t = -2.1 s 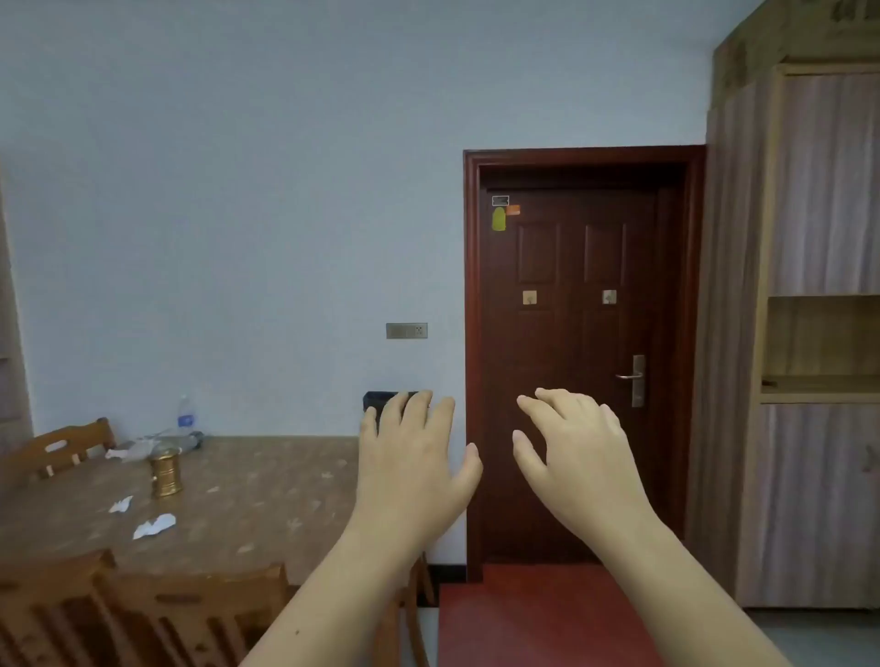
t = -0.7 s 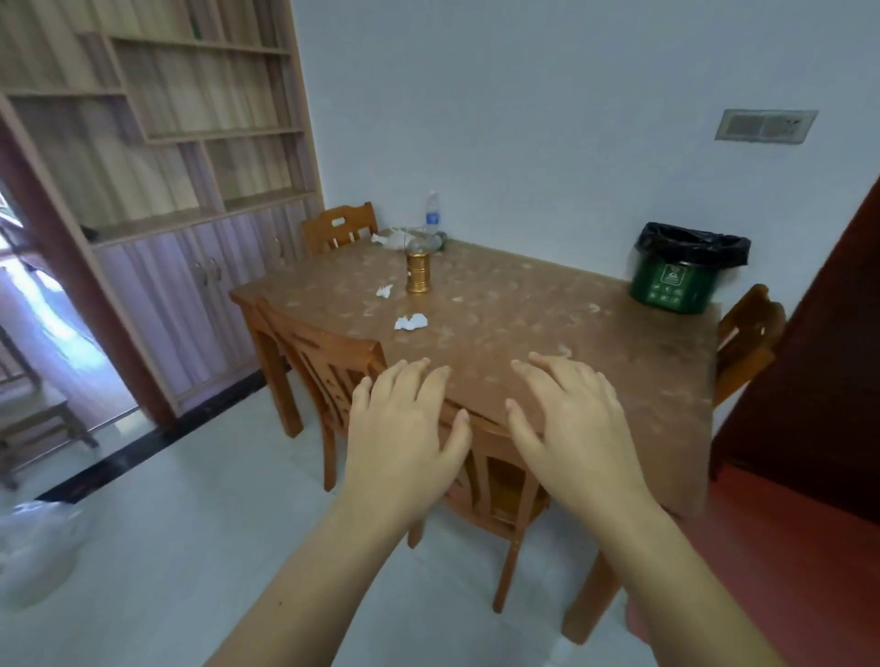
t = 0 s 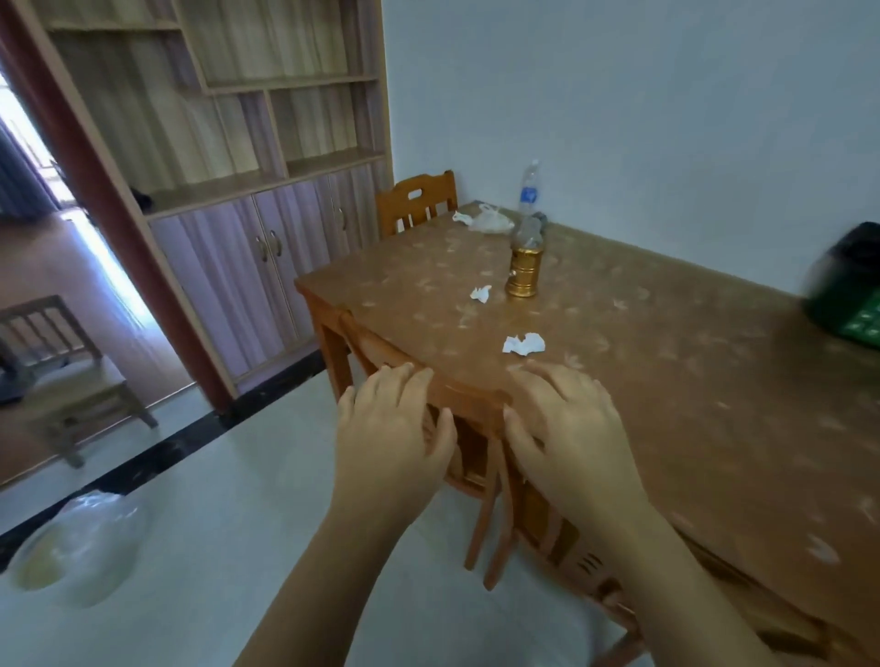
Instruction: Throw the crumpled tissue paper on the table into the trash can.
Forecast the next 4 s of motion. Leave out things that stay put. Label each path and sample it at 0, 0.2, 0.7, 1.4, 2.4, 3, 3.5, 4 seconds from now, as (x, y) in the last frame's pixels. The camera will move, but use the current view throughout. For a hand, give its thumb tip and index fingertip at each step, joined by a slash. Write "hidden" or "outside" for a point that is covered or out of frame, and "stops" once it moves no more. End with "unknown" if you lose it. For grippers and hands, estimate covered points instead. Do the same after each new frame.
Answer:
small crumpled white tissue: (481, 293) (481, 293) (481, 293) (481, 293) (487, 301) (482, 316) (502, 300) (533, 275)
crumpled white tissue: (524, 344) (524, 344) (524, 344) (524, 344) (518, 354) (512, 361) (532, 337) (565, 297)
left hand: (444, 411)/(424, 377) (418, 370)/(408, 353) (456, 286)/(446, 280) (480, 294)/(479, 284) (483, 306)/(490, 297) (481, 318)/(485, 313) unknown
right hand: (511, 407)/(514, 375) (472, 364)/(477, 343) (500, 272)/(505, 267) (528, 302)/(532, 309) (508, 345)/(525, 339) (507, 353)/(511, 353) unknown

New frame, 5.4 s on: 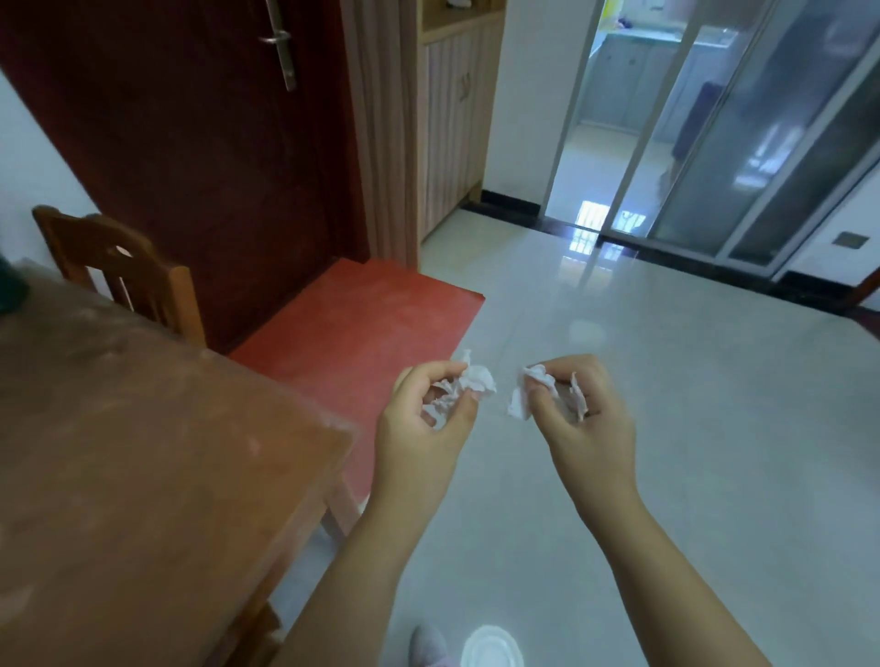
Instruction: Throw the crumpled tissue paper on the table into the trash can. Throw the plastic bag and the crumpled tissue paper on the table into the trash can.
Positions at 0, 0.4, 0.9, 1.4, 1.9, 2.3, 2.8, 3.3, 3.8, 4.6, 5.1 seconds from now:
small crumpled white tissue: (462, 386) (441, 251) (406, 148) (242, 128) (81, 150) outside outside hidden hidden hidden hidden
crumpled white tissue: (543, 391) (496, 246) (437, 149) (266, 119) (100, 113) outside outside hidden hidden hidden hidden
left hand: (478, 386)/(473, 370) (448, 273)/(446, 256) (414, 161)/(405, 157) (250, 132)/(242, 137) (86, 159)/(76, 153) outside outside outside outside (244, 223)/(244, 244) (395, 290)/(410, 312)
right hand: (532, 382)/(529, 388) (485, 244)/(485, 242) (427, 154)/(431, 141) (256, 125)/(257, 114) (92, 117)/(91, 112) outside outside outside outside (215, 216)/(196, 235) (368, 284)/(364, 313)

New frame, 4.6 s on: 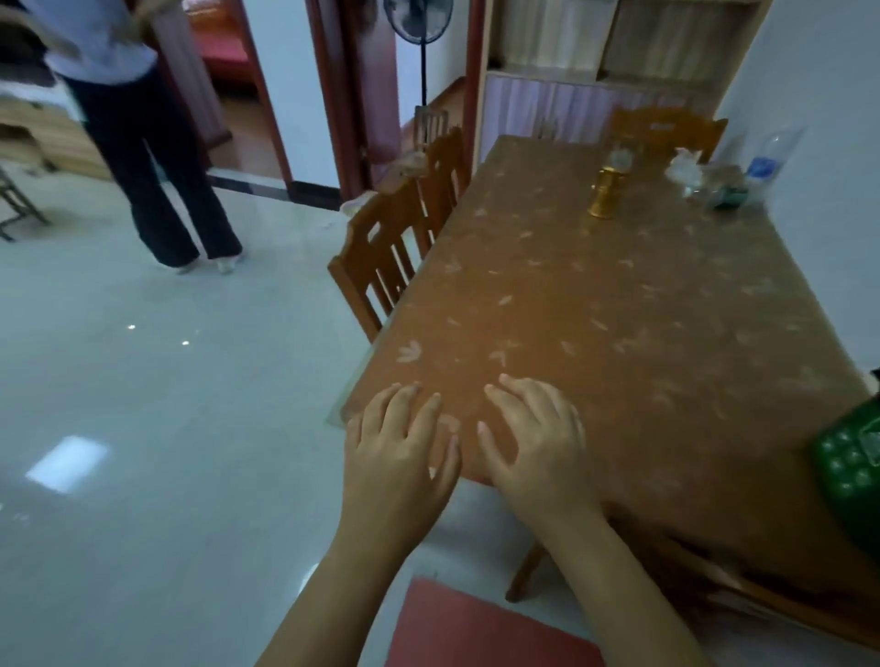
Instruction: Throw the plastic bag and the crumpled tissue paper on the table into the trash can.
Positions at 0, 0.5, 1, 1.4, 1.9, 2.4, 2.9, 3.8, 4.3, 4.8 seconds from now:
left hand: (448, 436)/(432, 407) (228, 377)/(219, 363) (170, 225)/(165, 220) (150, 168)/(149, 164) (234, 129)/(238, 128) (325, 89)/(329, 91) (357, 67)/(361, 69) (466, 45)/(470, 44) (524, 53)/(531, 54) (581, 54)/(589, 56)
right hand: (485, 420)/(488, 389) (257, 362)/(267, 342) (205, 219)/(217, 206) (178, 159)/(194, 155) (250, 125)/(264, 122) (340, 90)/(352, 85) (367, 65)/(380, 66) (472, 47)/(482, 47) (528, 55)/(537, 56) (582, 53)/(591, 57)

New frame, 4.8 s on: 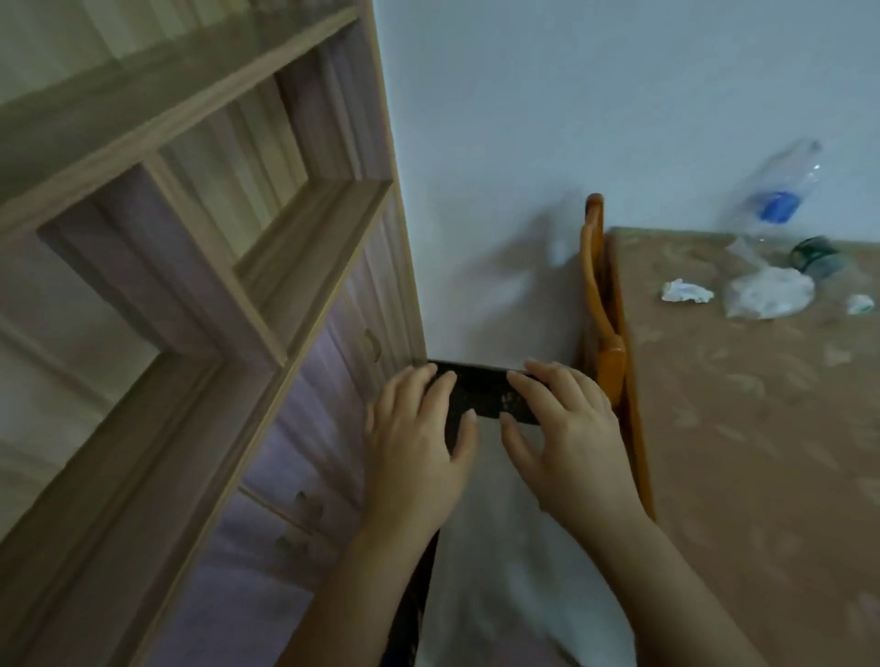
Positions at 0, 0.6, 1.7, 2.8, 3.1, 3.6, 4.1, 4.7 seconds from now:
elongated crumpled white tissue: (686, 292) (686, 292) (686, 292) (688, 284) (702, 265) (727, 240) (756, 300) outside
translucent plastic bag: (767, 290) (767, 290) (766, 273) (752, 318) (729, 324) (727, 332) (730, 413) outside
left hand: (466, 411)/(449, 380) (604, 245)/(594, 233) (716, 256)/(708, 250) (681, 294)/(687, 291) (695, 279)/(700, 272) (726, 260)/(735, 247) (752, 330)/(772, 306) outside
right hand: (506, 412)/(512, 378) (632, 240)/(642, 230) (747, 257)/(767, 244) (742, 305)/(751, 295) (744, 297)/(747, 294) (751, 296)/(764, 287) (770, 370)/(795, 357) outside

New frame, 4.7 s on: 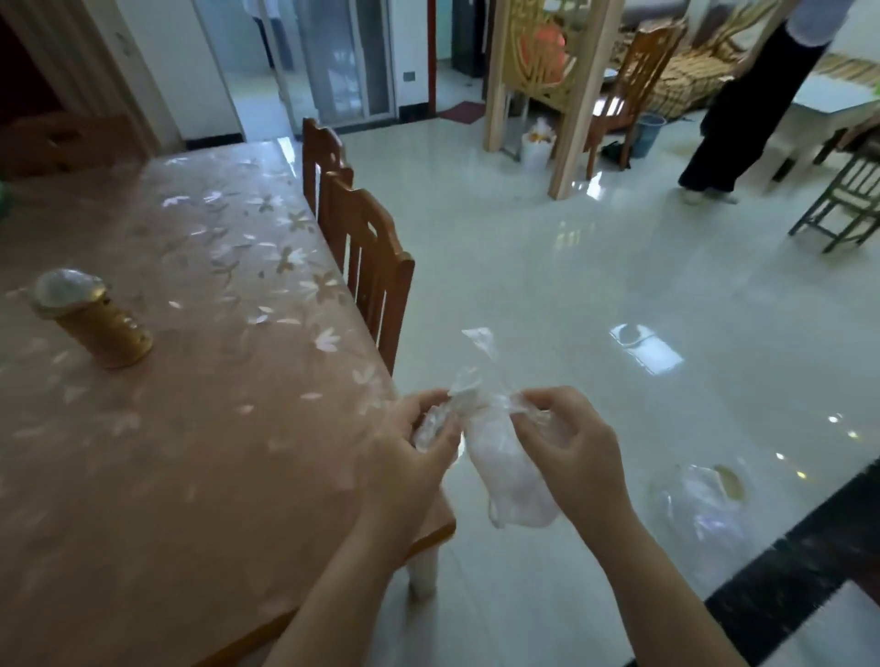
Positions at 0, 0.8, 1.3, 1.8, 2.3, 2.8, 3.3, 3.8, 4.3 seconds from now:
elongated crumpled white tissue: (443, 413) (609, 228) (543, 170) (506, 96) (421, 73) (350, 48) (298, 29) (231, 37) (157, 35)
translucent plastic bag: (512, 454) (649, 270) (574, 203) (531, 124) (447, 94) (373, 73) (320, 44) (253, 47) (177, 45)
left hand: (468, 408)/(456, 394) (624, 223)/(620, 217) (555, 163)/(551, 157) (515, 89)/(510, 88) (427, 71)/(424, 66) (355, 50)/(352, 41) (302, 31)/(299, 25) (234, 38)/(230, 38) (159, 36)/(155, 36)
right hand: (512, 418)/(513, 403) (660, 228)/(663, 212) (577, 171)/(581, 153) (530, 97)/(532, 84) (444, 72)/(444, 58) (367, 55)/(365, 43) (315, 30)/(313, 19) (245, 34)/(243, 25) (165, 35)/(161, 22)

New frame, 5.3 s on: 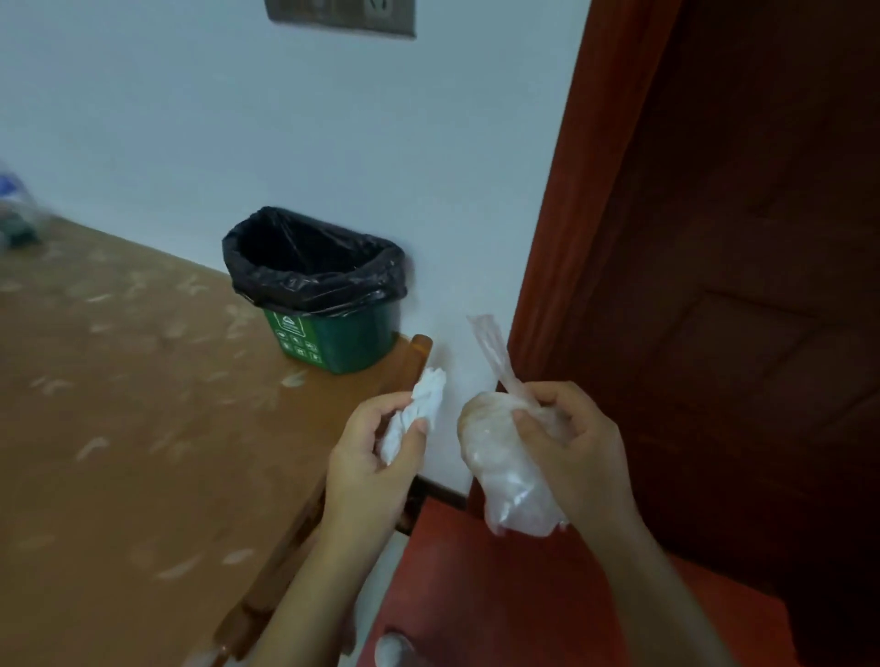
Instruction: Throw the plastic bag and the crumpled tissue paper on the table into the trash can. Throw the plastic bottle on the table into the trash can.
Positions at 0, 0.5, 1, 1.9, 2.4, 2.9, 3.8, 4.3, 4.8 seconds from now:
elongated crumpled white tissue: (414, 414) (306, 278) (252, 232) (301, 239) hidden hidden hidden hidden hidden
translucent plastic bag: (510, 455) (397, 297) (335, 225) (324, 276) (324, 276) (324, 276) hidden hidden hidden
left hand: (420, 421)/(421, 401) (315, 283)/(310, 263) (261, 237)/(255, 219) (304, 240)/(294, 231) (326, 247)/(302, 244) (280, 278)/(257, 282) outside unknown
right hand: (512, 414)/(513, 398) (393, 266)/(387, 244) (324, 194)/(317, 175) (350, 241)/(345, 233) (365, 252)/(358, 249) (305, 260)/(293, 256) outside unknown

